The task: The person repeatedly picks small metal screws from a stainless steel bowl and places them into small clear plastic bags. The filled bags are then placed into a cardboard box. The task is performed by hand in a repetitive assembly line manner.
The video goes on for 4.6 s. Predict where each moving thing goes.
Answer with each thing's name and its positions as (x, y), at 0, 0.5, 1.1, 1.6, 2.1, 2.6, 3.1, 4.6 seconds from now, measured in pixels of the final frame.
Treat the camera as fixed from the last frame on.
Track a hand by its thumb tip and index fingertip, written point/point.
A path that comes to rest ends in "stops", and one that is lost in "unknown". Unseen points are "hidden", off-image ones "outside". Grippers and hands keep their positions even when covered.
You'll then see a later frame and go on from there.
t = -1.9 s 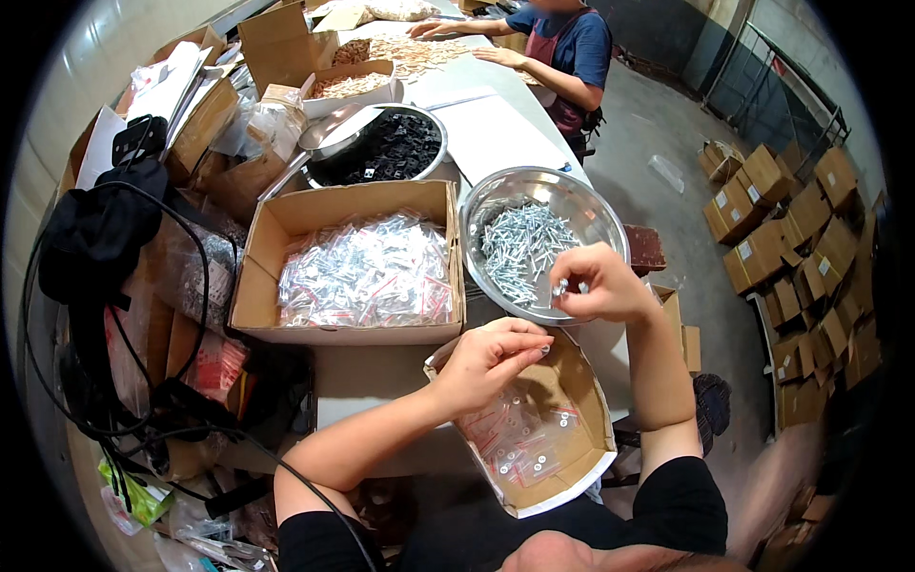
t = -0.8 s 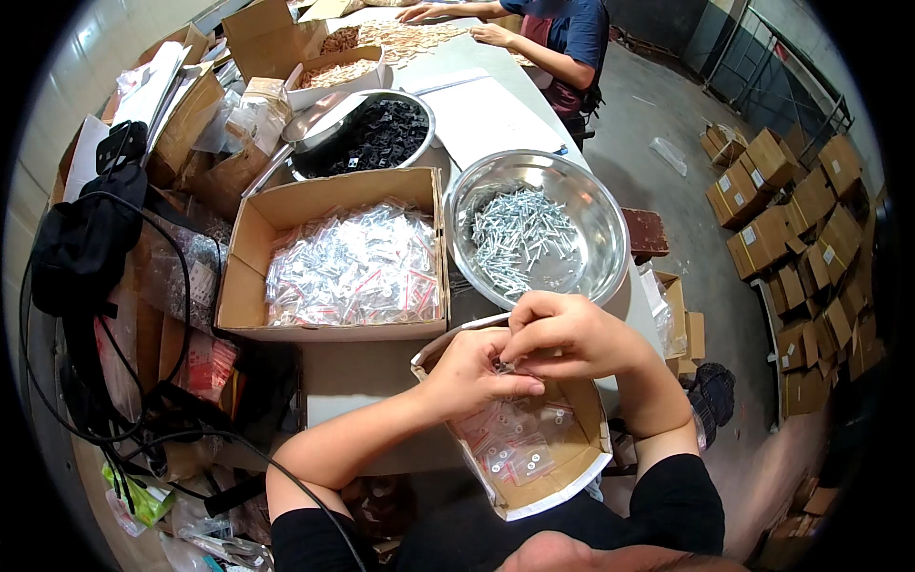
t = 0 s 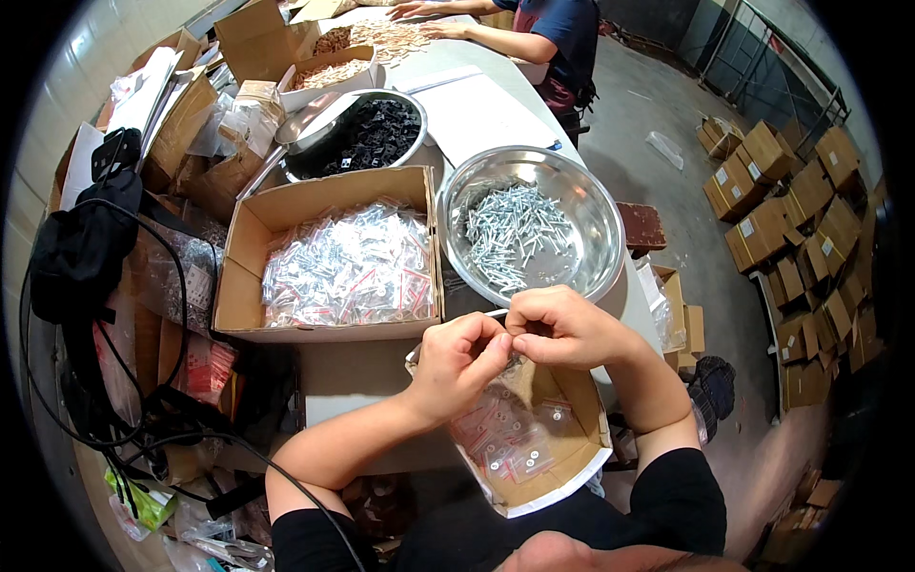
small clear zip bag: hidden hidden (544, 415) (532, 386) (537, 386) (532, 382) (529, 380) (500, 367)
bunch of silver screws: hidden hidden hidden hidden hidden (532, 243) (542, 233) (509, 359)
left hand: (507, 340)/(503, 343) (488, 364)/(506, 342) (521, 439)/(542, 416) (534, 385)/(542, 366) (541, 380)/(549, 370) (545, 366)/(541, 359) (536, 365)/(532, 361) (530, 383)/(532, 355)
right hand: (519, 343)/(521, 338) (561, 248)/(563, 240) (578, 232)/(570, 216) (568, 249)/(574, 231) (570, 243)/(572, 234) (539, 239)/(540, 239) (543, 237)/(542, 230) (528, 364)/(516, 353)

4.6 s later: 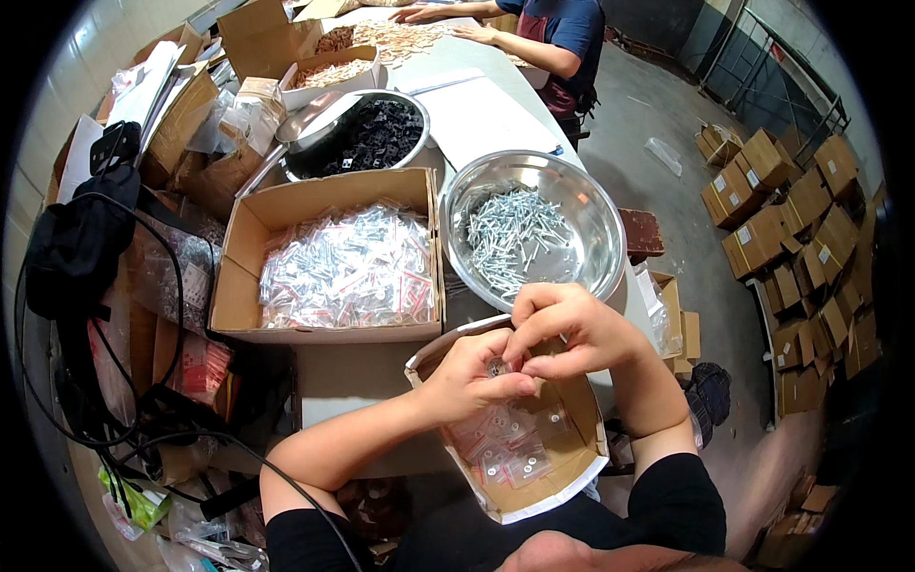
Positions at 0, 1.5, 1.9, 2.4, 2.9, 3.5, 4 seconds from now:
small clear zip bag: hidden hidden (503, 412) (523, 390) (525, 369) (522, 364) (519, 362)
bunch of silver screws: hidden hidden hidden hidden (536, 259) (541, 241) (548, 239)
left hand: (531, 389)/(533, 361) (486, 423)/(497, 402) (504, 398)/(505, 391) (530, 402)/(516, 386) (528, 362)/(540, 355) (526, 352)/(530, 341) (528, 353)/(537, 338)
right hand: (529, 370)/(518, 358) (548, 255)/(552, 249) (552, 261)/(550, 246) (550, 255)/(545, 251) (540, 264)/(545, 252) (547, 249)/(547, 240) (555, 239)/(558, 231)

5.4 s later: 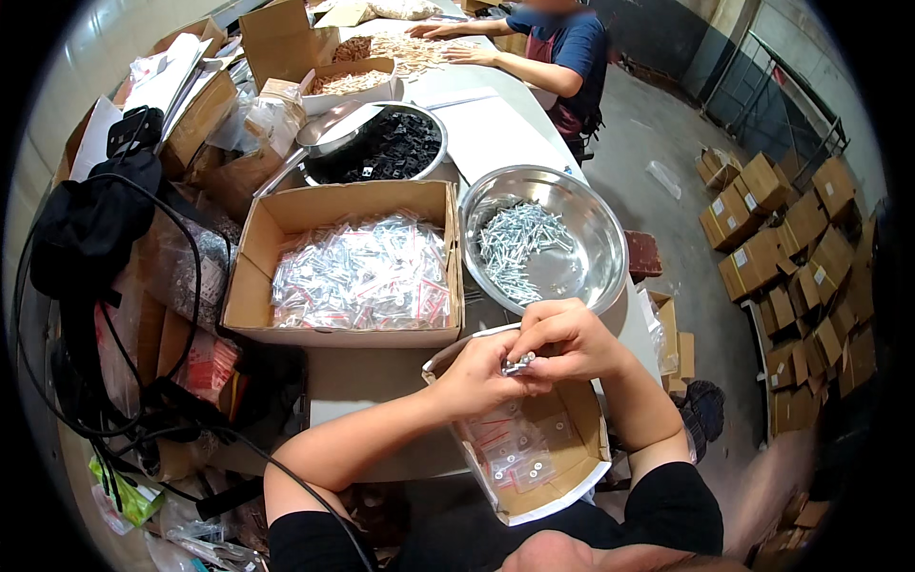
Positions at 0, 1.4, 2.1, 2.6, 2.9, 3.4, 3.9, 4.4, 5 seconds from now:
small clear zip bag: hidden hidden hidden hidden (529, 427) (530, 394) (531, 391) (527, 397) (528, 385)
bunch of silver screws: hidden hidden hidden hidden (553, 264) (562, 272) (552, 276) (547, 271) (567, 297)
left hand: (544, 388)/(542, 360) (519, 357)/(516, 356) (491, 433)/(497, 410) (484, 446)/(496, 423) (510, 424)/(518, 411) (527, 378)/(538, 364) (534, 377)/(533, 370) (535, 377)/(525, 372) (541, 374)/(530, 372)
right hand: (526, 368)/(514, 357) (530, 363)/(532, 352) (528, 337)/(535, 322) (575, 257)/(572, 242) (559, 270)/(556, 259) (570, 269)/(568, 261) (562, 284)/(562, 271) (556, 276)/(552, 259) (563, 309)/(555, 277)

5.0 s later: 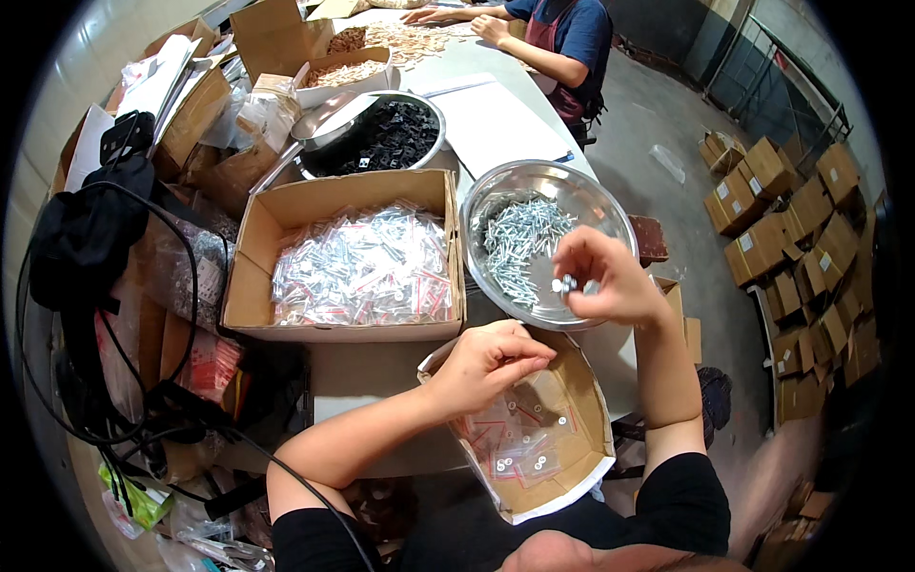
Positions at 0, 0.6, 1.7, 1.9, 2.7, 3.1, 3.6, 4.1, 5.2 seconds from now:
small clear zip bag: (533, 378) (530, 378) (509, 366) (507, 363) (511, 362) (517, 378) (520, 358) (532, 374) hidden
bunch of silver screws: (572, 286) (538, 354) (512, 355) (507, 362) (507, 364) hidden hidden hidden hidden
left hand: (546, 366)/(535, 364) (533, 376)/(521, 364) (540, 371)/(530, 343) (544, 368)/(525, 356) (545, 381)/(530, 350) (547, 416)/(540, 323) (540, 368)/(522, 313) (525, 346)/(519, 346) (524, 364)/(525, 349)
right hand: (568, 298)/(559, 265) (541, 364)/(537, 341) (526, 354)/(526, 331) (543, 346)/(550, 330) (573, 389)/(567, 386) (538, 383)/(528, 366) (537, 362)/(541, 349) (543, 356)/(551, 346) (564, 253)/(560, 245)

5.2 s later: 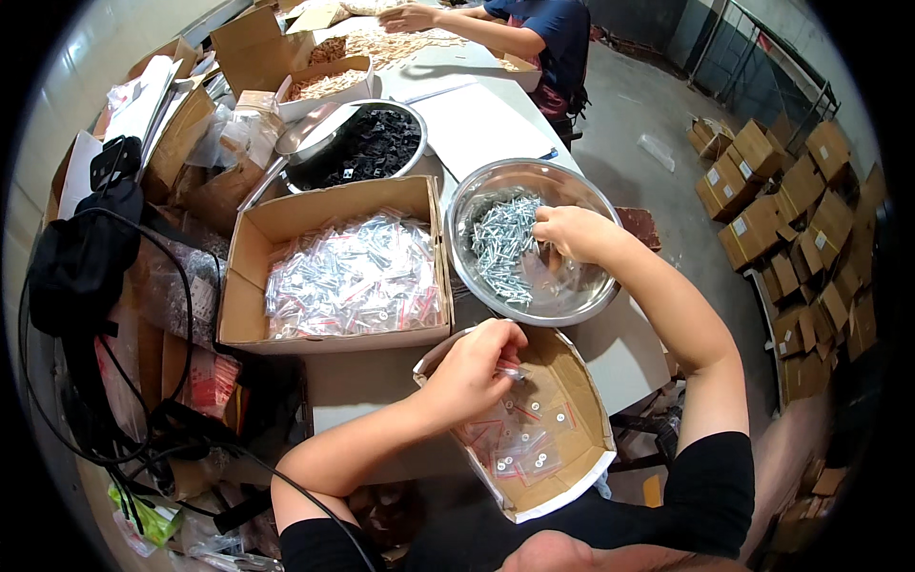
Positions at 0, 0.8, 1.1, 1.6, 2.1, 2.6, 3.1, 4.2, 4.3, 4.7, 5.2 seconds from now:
small clear zip bag: (510, 375) (529, 384) (528, 381) (500, 355) (502, 372) (501, 375) (512, 376) (506, 376) (507, 376) (506, 367) (513, 369)
bunch of silver screws: hidden (544, 245) (543, 243) (548, 341) (525, 370) (527, 365) (551, 341) (507, 369) (510, 370) hidden hidden
left hand: (517, 363)/(517, 349) (537, 374)/(530, 367) (536, 369)/(533, 362) (502, 325)/(500, 321) (505, 355)/(496, 351) (501, 348)/(503, 343) (526, 374)/(508, 370) (537, 393)/(528, 369) (539, 394)/(529, 369) (534, 384)/(523, 365) (514, 358)/(507, 353)
right hand: (553, 250)/(548, 242) (552, 259)/(553, 245) (552, 253)/(555, 244) (555, 341)/(547, 333) (537, 368)/(529, 362) (537, 366)/(526, 361) (555, 343)/(548, 336) (516, 374)/(503, 362) (516, 375)/(503, 361) (522, 371)/(521, 358) (527, 362)/(530, 349)

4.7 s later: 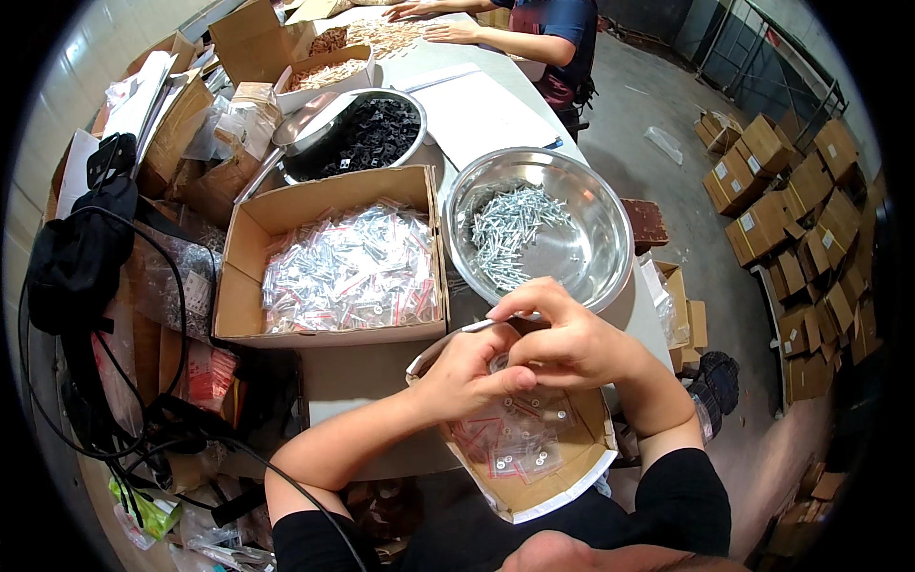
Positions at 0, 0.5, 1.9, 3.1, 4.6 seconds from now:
small clear zip bag: hidden hidden (527, 400) (534, 390) (514, 380)
bunch of silver screws: hidden hidden hidden (547, 272) (517, 353)
left hand: (532, 383)/(522, 363) (512, 356)/(504, 351) (528, 393)/(535, 382) (542, 378)/(536, 371) (541, 382)/(532, 361)
right hand: (520, 370)/(519, 357) (525, 361)/(529, 347) (550, 280)/(546, 275) (550, 285)/(559, 269) (520, 361)/(515, 358)

